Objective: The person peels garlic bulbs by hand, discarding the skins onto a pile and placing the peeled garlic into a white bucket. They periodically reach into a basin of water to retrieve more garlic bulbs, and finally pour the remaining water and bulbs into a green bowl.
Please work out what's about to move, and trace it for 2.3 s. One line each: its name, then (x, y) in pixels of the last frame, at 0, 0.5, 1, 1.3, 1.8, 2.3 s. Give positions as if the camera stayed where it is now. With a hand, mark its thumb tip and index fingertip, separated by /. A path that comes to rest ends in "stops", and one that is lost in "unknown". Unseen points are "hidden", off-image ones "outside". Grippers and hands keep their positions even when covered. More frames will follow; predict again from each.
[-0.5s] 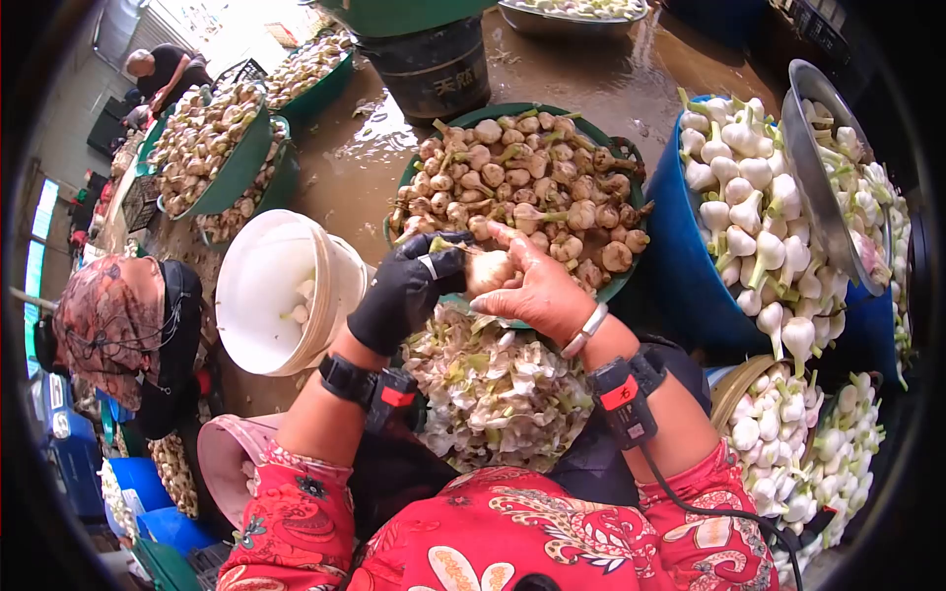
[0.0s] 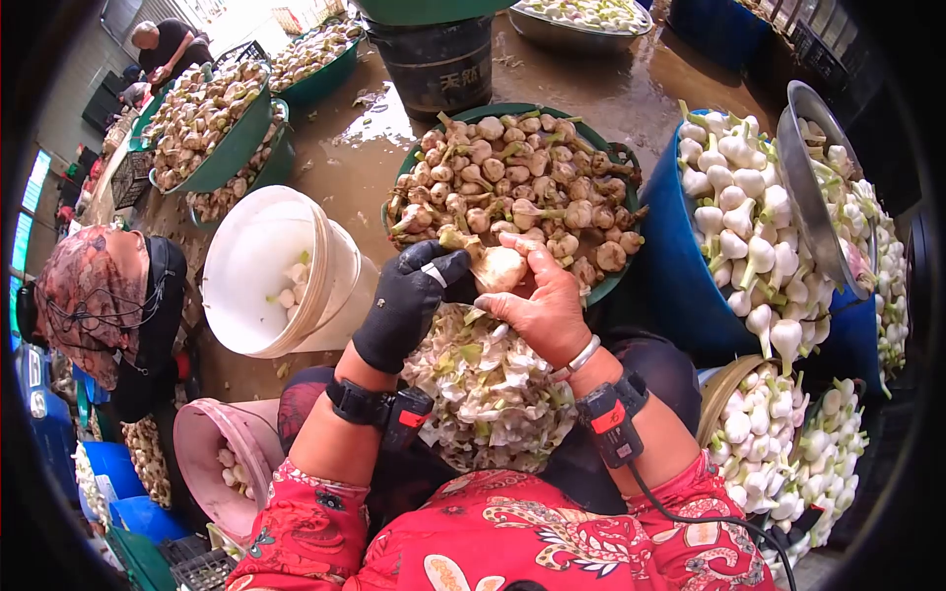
garlic bulb with green stem: (495, 266) (478, 270) (480, 273) (489, 291) (493, 278) (492, 265)
left hand: (460, 258)/(470, 256) (444, 266)/(456, 261) (453, 273)/(459, 261) (455, 294)/(463, 281) (453, 276)/(471, 248) (459, 291)/(468, 277)
right hand: (478, 303)/(497, 241) (478, 278)/(477, 248) (476, 286)/(473, 246) (505, 257)/(477, 273) (515, 250)/(486, 264) (503, 260)/(485, 257)

